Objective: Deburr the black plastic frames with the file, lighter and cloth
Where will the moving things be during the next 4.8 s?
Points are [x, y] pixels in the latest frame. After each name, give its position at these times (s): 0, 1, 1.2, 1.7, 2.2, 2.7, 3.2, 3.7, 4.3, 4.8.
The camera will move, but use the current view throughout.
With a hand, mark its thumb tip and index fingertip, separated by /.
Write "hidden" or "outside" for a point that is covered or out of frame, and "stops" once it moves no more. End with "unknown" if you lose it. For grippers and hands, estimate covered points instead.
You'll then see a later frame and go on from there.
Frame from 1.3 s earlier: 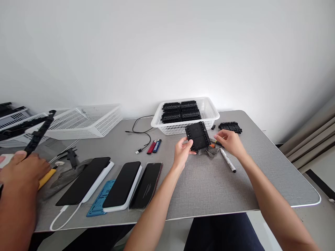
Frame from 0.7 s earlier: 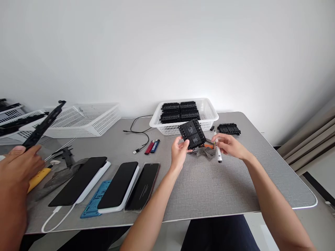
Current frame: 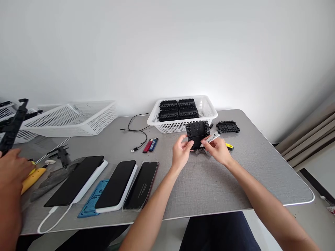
black plastic frame: [198, 134] [196, 135] [197, 136] [197, 136] [202, 141] [204, 143] [203, 140] [192, 135] [196, 139] [173, 106]
white marker pen: [211, 139] [218, 144] [216, 145] [215, 146] [220, 140] [218, 140] [225, 138] [225, 158] [226, 162] [226, 162]
left hand: [195, 141]/[191, 136] [193, 140]/[189, 137] [194, 140]/[190, 138] [195, 141]/[191, 139] [198, 143]/[194, 141] [202, 146]/[197, 143] [198, 143]/[195, 141] [188, 137]/[186, 138] [189, 138]/[190, 137] [163, 104]/[160, 100]
right hand: [203, 142]/[203, 146] [205, 142]/[203, 143] [204, 144]/[200, 143] [204, 144]/[200, 142] [212, 137]/[208, 132] [211, 138]/[208, 134] [219, 134]/[216, 127] [220, 168]/[218, 151] [219, 144]/[216, 137] [182, 102]/[186, 108]

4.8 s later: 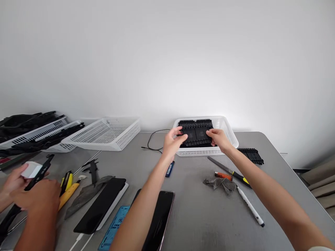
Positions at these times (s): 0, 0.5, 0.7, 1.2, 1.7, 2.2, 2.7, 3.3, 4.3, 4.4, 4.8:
black plastic frame: [196, 137] [186, 134] stops
dark smartphone with reddish edge: [161, 218] [161, 218] [161, 218] [161, 218] [161, 218] [164, 209] [164, 216] [162, 226] stops
left hand: [187, 135]/[184, 128] [177, 134]/[177, 130] [178, 133]/[177, 130] [173, 149]/[174, 145] [199, 172]/[201, 166] [175, 213]/[169, 199] unknown

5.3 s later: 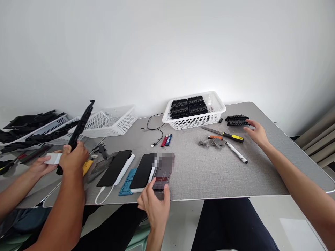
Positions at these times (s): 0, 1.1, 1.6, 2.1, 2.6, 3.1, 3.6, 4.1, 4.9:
black plastic frame: [237, 120] [237, 120] [237, 120] [237, 119] [235, 119] [225, 116] [208, 123] [198, 121] [200, 120]
orange lighter: [215, 137] [215, 137] [215, 137] [215, 137] [215, 137] [215, 137] hidden hidden [217, 126]
left hand: [165, 185]/[155, 180] [167, 181]/[157, 175] [172, 167]/[162, 160] [170, 167]/[161, 160] [189, 149]/[183, 140] [208, 120]/[207, 116] [200, 128]/[201, 128] [192, 126]/[191, 128] [194, 127]/[193, 128]
right hand: [245, 128]/[245, 120] [244, 128]/[244, 122] [244, 128]/[244, 121] [245, 125]/[245, 119] [239, 123]/[236, 125] [228, 125]/[224, 123] [213, 132]/[207, 131] [212, 142]/[210, 139] [218, 130]/[216, 130]

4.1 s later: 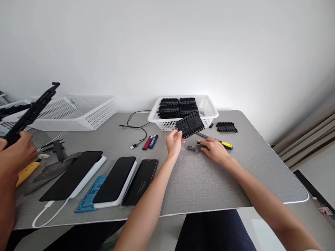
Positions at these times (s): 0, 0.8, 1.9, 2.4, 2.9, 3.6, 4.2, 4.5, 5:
black plastic frame: [189, 125] [191, 125] [204, 129] [204, 129] [203, 129] [208, 133] stops
orange lighter: hidden [208, 132] [220, 130] [220, 130] [213, 139] [204, 148] [205, 147] stops
left hand: [183, 130]/[181, 131] [184, 131]/[183, 132] [196, 137]/[195, 132] [197, 138]/[195, 133] [196, 137]/[193, 133] [199, 140]/[201, 135] stops
right hand: [202, 148]/[199, 144] [209, 136]/[207, 136] [218, 130]/[218, 136] [218, 131]/[216, 136] [214, 134]/[211, 141] [202, 140]/[202, 147] [203, 139]/[204, 146] [203, 140]/[204, 146] [205, 139]/[206, 144]

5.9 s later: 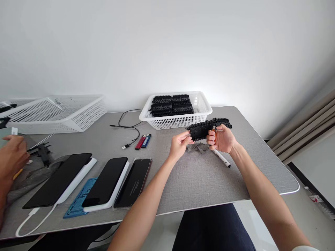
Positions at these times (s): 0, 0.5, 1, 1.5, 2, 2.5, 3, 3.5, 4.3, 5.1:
black plastic frame: [202, 130] [203, 130] [205, 130] [206, 130] [204, 131] [203, 130] [200, 125] [204, 137] [199, 133] [205, 134]
orange lighter: [216, 136] [204, 143] [199, 146] [202, 144] [208, 140] [219, 133] [219, 128] [222, 129] [208, 138] [207, 142]
left hand: [193, 137]/[192, 131] [193, 137]/[194, 131] [193, 138]/[196, 132] [194, 139]/[197, 133] [195, 138]/[195, 132] [194, 137]/[193, 131] [195, 138]/[189, 129] [197, 139]/[197, 133] [196, 140]/[194, 134] [199, 143]/[200, 134]
right hand: [216, 129]/[216, 133] [203, 134]/[204, 141] [197, 138]/[198, 144] [199, 137]/[200, 142] [207, 133]/[208, 138] [220, 124]/[220, 132] [210, 126]/[216, 132] [212, 126]/[212, 132] [207, 133]/[207, 139] [204, 137]/[206, 143]

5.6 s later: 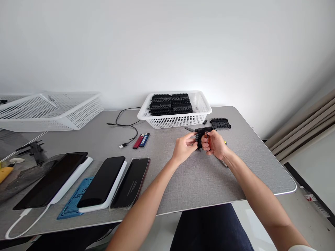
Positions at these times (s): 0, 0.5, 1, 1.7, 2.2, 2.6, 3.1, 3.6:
black plastic frame: [203, 134] [200, 132] [191, 127] [199, 131] [201, 130] [206, 132] [205, 132] [202, 132]
orange lighter: [208, 141] [209, 138] [214, 131] [221, 126] [200, 146] [202, 146] [204, 145] [213, 139]
left hand: [198, 143]/[199, 134] [196, 141]/[195, 133] [193, 138]/[188, 132] [191, 137]/[190, 133] [192, 137]/[192, 134] [195, 140]/[198, 135] [195, 140]/[198, 134] [192, 138]/[194, 133]
right hand: [206, 134]/[207, 140] [209, 128]/[207, 137] [204, 131]/[205, 131] [215, 127]/[216, 129] [197, 137]/[197, 146] [199, 140]/[200, 146] [202, 137]/[202, 143] [212, 131]/[213, 136]

